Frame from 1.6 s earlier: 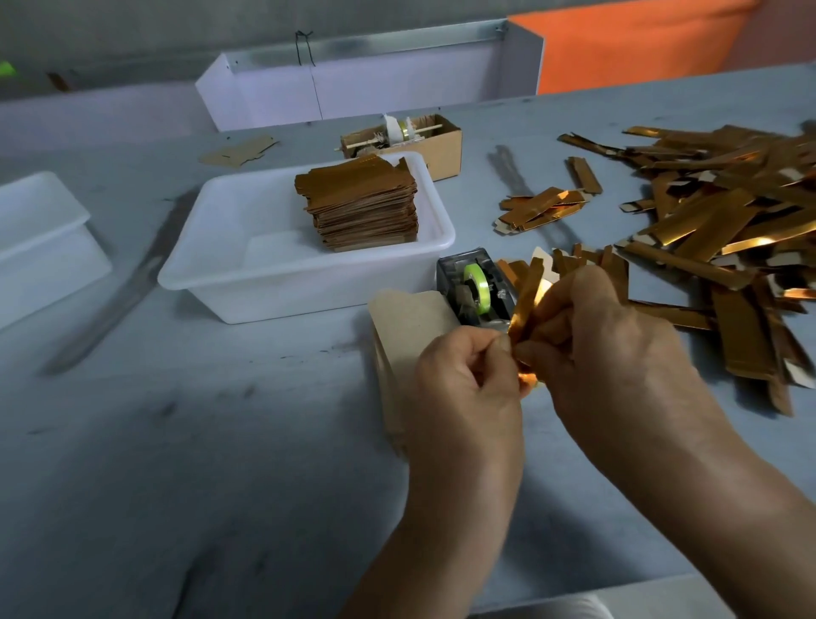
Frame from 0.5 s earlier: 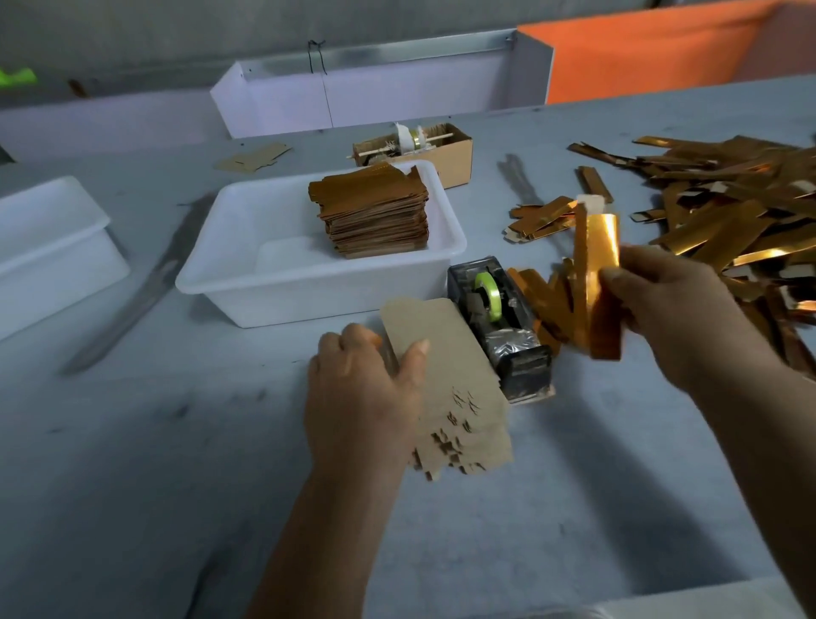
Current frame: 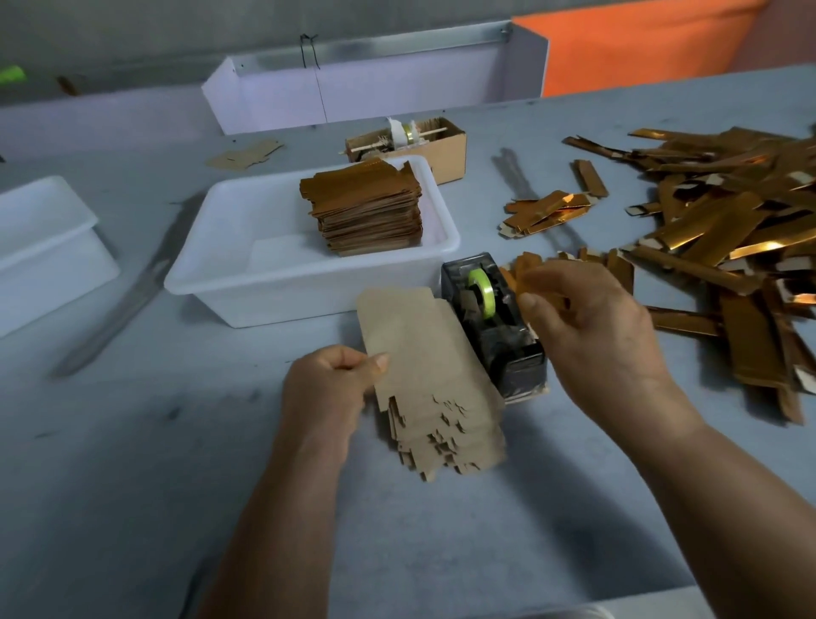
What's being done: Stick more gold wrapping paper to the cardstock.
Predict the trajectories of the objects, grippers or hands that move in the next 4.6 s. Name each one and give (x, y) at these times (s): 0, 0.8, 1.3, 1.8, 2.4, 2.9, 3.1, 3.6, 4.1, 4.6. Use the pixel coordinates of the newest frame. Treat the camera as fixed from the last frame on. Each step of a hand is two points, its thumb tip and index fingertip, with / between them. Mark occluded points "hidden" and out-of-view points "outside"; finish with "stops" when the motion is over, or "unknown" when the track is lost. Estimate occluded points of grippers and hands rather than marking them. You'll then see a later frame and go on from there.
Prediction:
gold foil cardstock box blank: (574, 280) (533, 286) stops
gold foil cardstock box blank: (407, 347) (448, 361) (451, 347) (475, 377) (493, 397) (513, 358) (503, 381) (443, 359) (453, 352) (468, 351)
left hand: (387, 350)/(382, 368) (475, 355)/(453, 333) (471, 354)/(469, 345) (472, 355)/(488, 361) (478, 362)/(473, 354) (487, 432)/(483, 407) (481, 384)/(482, 374) (428, 352)/(437, 358) (437, 346)/(444, 349) (447, 344)/(456, 347)
right hand: (527, 285)/(523, 263) (488, 368)/(488, 364) (470, 366)/(479, 370) (498, 371)/(494, 366) (492, 364)/(494, 346) (486, 358)/(473, 363) (498, 351)/(477, 362) (557, 282)/(549, 294) (507, 329)/(507, 346) (529, 326)/(525, 347)

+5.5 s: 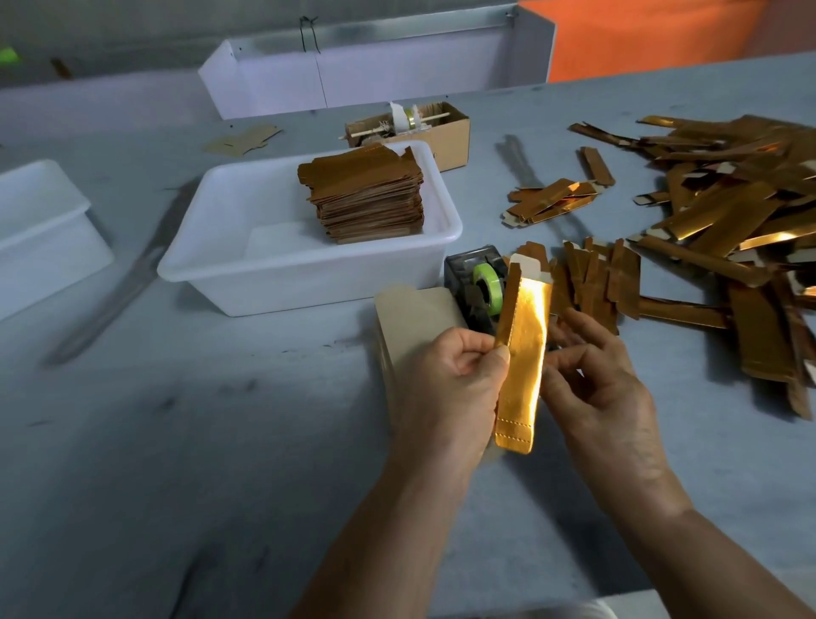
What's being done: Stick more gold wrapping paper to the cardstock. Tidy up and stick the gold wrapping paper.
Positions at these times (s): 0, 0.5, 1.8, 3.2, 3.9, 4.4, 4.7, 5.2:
gold foil cardstock box blank: (523, 355) (521, 353) (524, 361) (511, 354) (572, 280) stops
gold foil cardstock box blank: (416, 325) (416, 325) (416, 325) (416, 325) (423, 345) (435, 290) (453, 321) (464, 347)
left hand: (505, 344)/(508, 342) (504, 344)/(509, 347) (523, 357)/(534, 366) (476, 345)/(468, 310) (404, 352)/(388, 373) (400, 303)/(404, 323) (492, 338)/(459, 317) (485, 343)/(469, 327)
right hand: (529, 365)/(532, 373) (578, 354)/(575, 360) (513, 361)/(543, 333) (507, 353)/(488, 348) (576, 255)/(594, 236) (502, 291)/(514, 253) (490, 342)/(478, 328) (498, 364)/(496, 365)

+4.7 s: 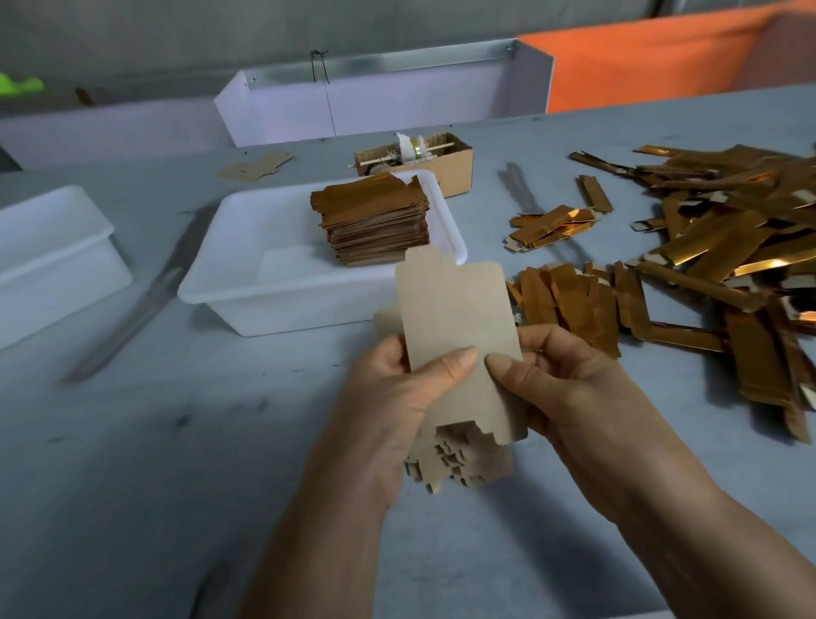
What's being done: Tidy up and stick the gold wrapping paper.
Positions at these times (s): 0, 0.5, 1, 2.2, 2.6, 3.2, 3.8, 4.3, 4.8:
gold foil cardstock box blank: (460, 345) (470, 369) (470, 364) (514, 392) (521, 361) (487, 380) (463, 376) (506, 383) (507, 387)
left hand: (497, 361)/(465, 340) (490, 365)/(475, 350) (494, 364)/(501, 376) (498, 382)/(495, 383) (501, 470)/(483, 418) (464, 372)/(470, 372) (443, 368)/(450, 372) (487, 373)/(503, 379) (488, 378)/(498, 385)
right hand: (496, 365)/(483, 351) (503, 385)/(501, 387) (508, 374)/(493, 376) (510, 366)/(502, 354) (492, 359)/(483, 368) (550, 290)/(524, 319) (515, 349)/(520, 365) (528, 349)/(513, 359) (537, 365)/(543, 380)

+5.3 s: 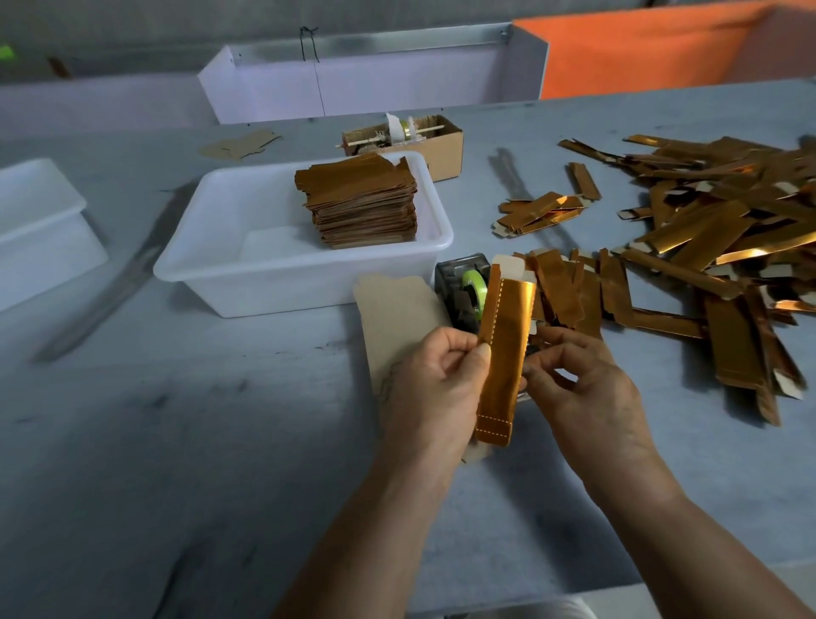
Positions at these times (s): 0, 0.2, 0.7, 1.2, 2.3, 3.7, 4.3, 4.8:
gold foil cardstock box blank: (505, 354) (504, 353) (501, 350) (506, 363) (524, 321) hidden (590, 286) (590, 286)
gold foil cardstock box blank: (400, 322) (400, 322) (400, 322) (400, 322) (400, 322) (394, 333) (377, 322) (449, 320)
left hand: (486, 340)/(493, 344) (485, 339)/(492, 342) (483, 340)/(487, 338) (499, 361)/(505, 358) (498, 342)/(506, 354) (369, 357)/(370, 378) (341, 322)/(342, 346) (439, 341)/(434, 338)
right hand: (516, 363)/(517, 376) (515, 367)/(517, 378) (563, 356)/(555, 359) (512, 358)/(487, 344) (486, 367)/(534, 324) (529, 308)/(531, 282) (521, 326)/(516, 296) (492, 347)/(478, 347)

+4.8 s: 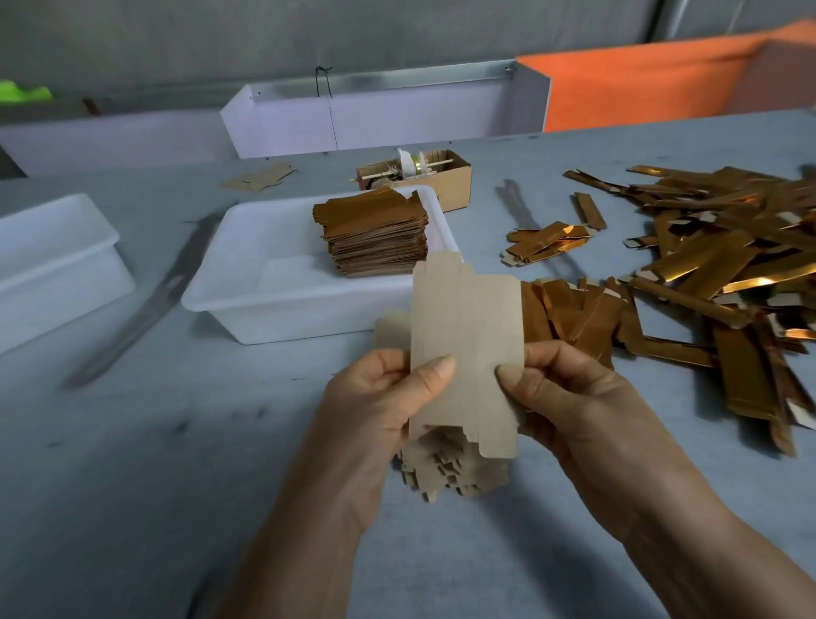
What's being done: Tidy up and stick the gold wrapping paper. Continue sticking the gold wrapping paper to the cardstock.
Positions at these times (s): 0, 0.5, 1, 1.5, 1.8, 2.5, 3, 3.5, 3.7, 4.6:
gold foil cardstock box blank: (467, 355) (464, 383) (472, 386) (505, 434) (503, 426) (511, 388) (514, 411) (449, 383) (451, 384) (494, 405)
left hand: (455, 373)/(450, 367) (475, 379)/(460, 355) (486, 362)/(499, 385) (503, 405)/(494, 395) (491, 399)/(483, 396) (488, 462)/(479, 434) (504, 407)/(513, 405) (434, 376)/(435, 375) (433, 378)/(434, 378) (475, 398)/(486, 402)
right hand: (506, 379)/(492, 378) (492, 395)/(497, 391) (483, 390)/(480, 386) (496, 398)/(478, 381) (507, 391)/(486, 373) (504, 368)/(482, 382) (507, 354)/(497, 371) (516, 363)/(513, 377) (510, 363)/(512, 384) (532, 377)/(536, 393)

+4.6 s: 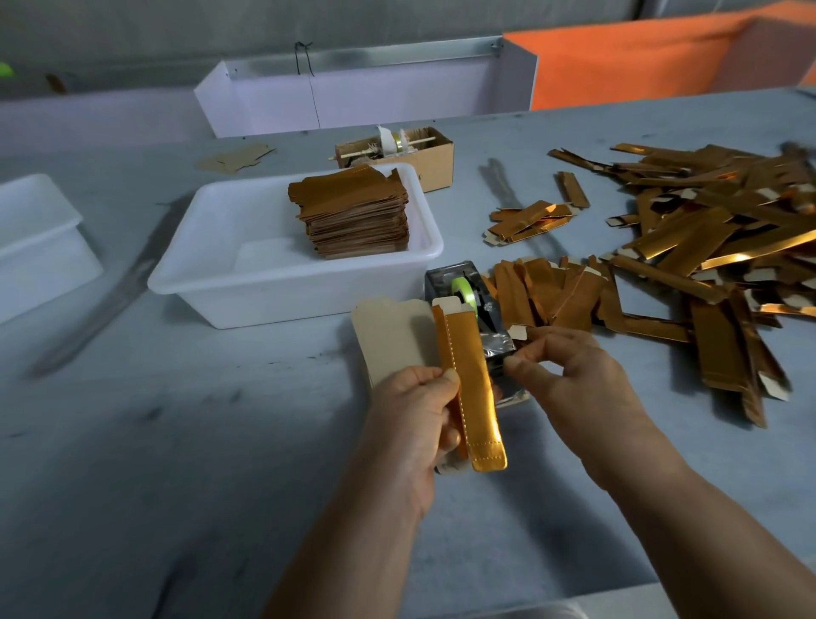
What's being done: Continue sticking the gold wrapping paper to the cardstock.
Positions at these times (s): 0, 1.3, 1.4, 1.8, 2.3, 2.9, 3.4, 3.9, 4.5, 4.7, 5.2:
gold foil cardstock box blank: (469, 383) (491, 377) (494, 377) (497, 382) (508, 347) (485, 365) (543, 284) hidden hidden hidden hidden
gold foil cardstock box blank: (395, 340) (395, 340) (395, 340) (395, 340) (395, 340) (395, 340) (395, 340) (386, 331) (397, 302) (428, 313) (411, 351)
left hand: (452, 377)/(463, 381) (485, 369)/(485, 366) (488, 370)/(488, 369) (497, 367)/(499, 370) (484, 363)/(502, 374) (461, 364)/(472, 368) (396, 371)/(360, 362) (390, 338)/(373, 369) (359, 335)/(368, 339) (394, 346)/(401, 351) (438, 354)/(431, 340)
right hand: (508, 354)/(512, 370) (507, 371)/(484, 378) (502, 367)/(476, 361) (496, 371)/(514, 340) (484, 366)/(514, 332) (478, 375)/(461, 369) (540, 263)/(545, 243) (491, 319)/(492, 297) (480, 314)/(481, 282) (471, 319)/(461, 310) (459, 366)/(450, 365)

